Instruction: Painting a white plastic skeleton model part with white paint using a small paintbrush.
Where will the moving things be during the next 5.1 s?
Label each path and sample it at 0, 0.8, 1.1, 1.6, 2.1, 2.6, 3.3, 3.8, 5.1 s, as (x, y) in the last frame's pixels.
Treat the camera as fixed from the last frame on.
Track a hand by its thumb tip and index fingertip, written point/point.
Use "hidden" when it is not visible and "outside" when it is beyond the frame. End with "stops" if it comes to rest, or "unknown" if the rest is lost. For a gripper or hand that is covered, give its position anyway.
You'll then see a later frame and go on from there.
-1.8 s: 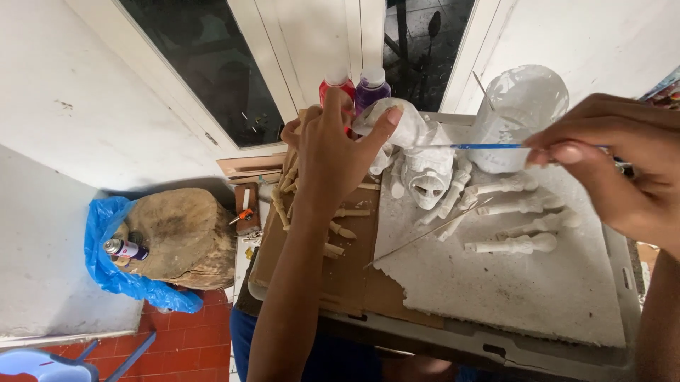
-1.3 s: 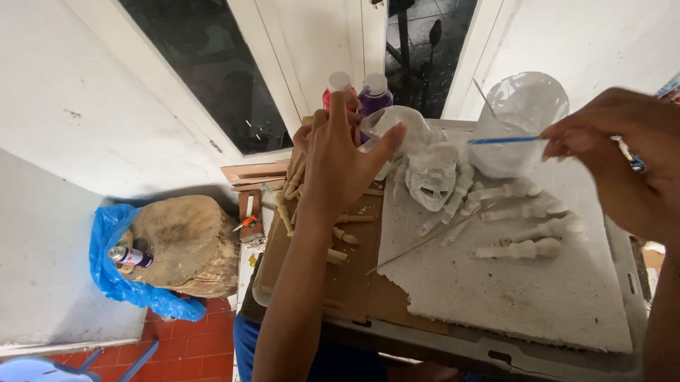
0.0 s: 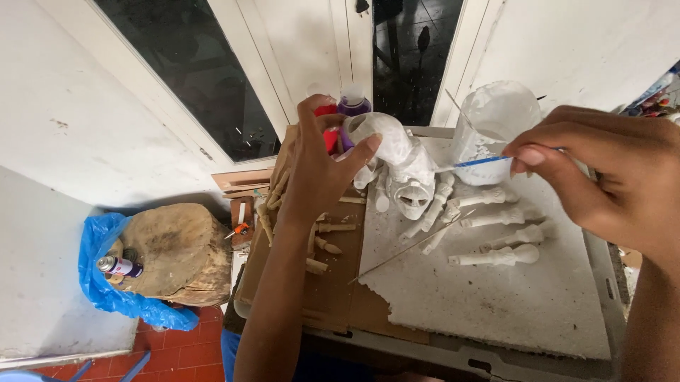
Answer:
white model torso piece: (392, 143) (393, 142) (385, 145) (377, 147) (376, 149) (377, 148) (392, 142) (402, 143) (381, 114)
small blue paintbrush: (499, 158) (507, 155) (466, 163) (475, 160) (468, 171) (495, 161) (579, 92) (597, 81) (545, 107)
left hand: (376, 142)/(335, 103) (378, 135)/(335, 113) (371, 130)/(328, 128) (358, 127)/(325, 132) (350, 123)/(322, 142) (355, 122)/(322, 139) (385, 150)/(344, 108) (395, 176)/(342, 107) (363, 131)/(321, 100)
right hand: (520, 144)/(507, 153) (552, 153)/(520, 149) (495, 167)/(483, 161) (521, 158)/(502, 159) (499, 170)/(482, 169) (530, 145)/(518, 155) (669, 72)/(633, 79) outside/(661, 66) (569, 80)/(558, 97)

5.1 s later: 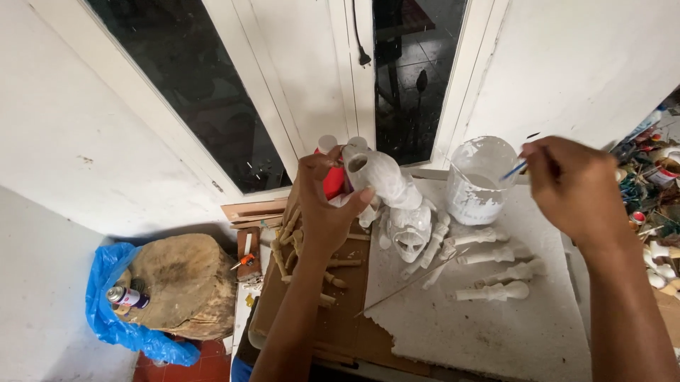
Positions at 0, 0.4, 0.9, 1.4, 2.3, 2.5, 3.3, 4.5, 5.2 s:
white model torso piece: (382, 177) (374, 173) (372, 170) (375, 176) (362, 166) (361, 165) (387, 161) (397, 172) (400, 179)
small blue paintbrush: (516, 169) (525, 162) (549, 152) (556, 163) (514, 174) (511, 172) (530, 147) (559, 146) (431, 206)
left hand: (368, 191)/(335, 164) (357, 174)/(326, 164) (351, 173)/(324, 161) (349, 175)/(326, 165) (302, 168)/(316, 167) (302, 167)/(315, 168) (325, 162)/(365, 185) (344, 166)/(353, 175) (349, 170)/(359, 174)
right hand: (533, 149)/(526, 161) (547, 143)/(541, 154) (604, 128)/(582, 145) (595, 134)/(575, 152) (592, 149)/(568, 168) (584, 150)/(558, 167) (627, 142)/(604, 150) (670, 155)/(631, 160) (478, 221)/(461, 217)

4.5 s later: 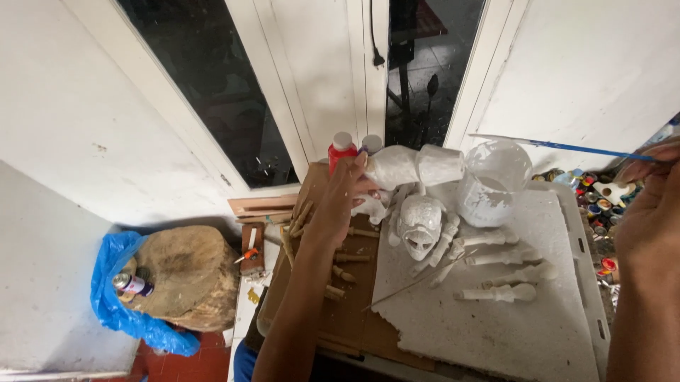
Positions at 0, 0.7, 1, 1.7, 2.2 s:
small blue paintbrush: (574, 147) (448, 198) (441, 206) (453, 189) (455, 201)
right hand: outside/(645, 163) (494, 213)/(476, 209) (480, 218)/(467, 212) (497, 211)/(482, 202) (491, 207)/(483, 211)

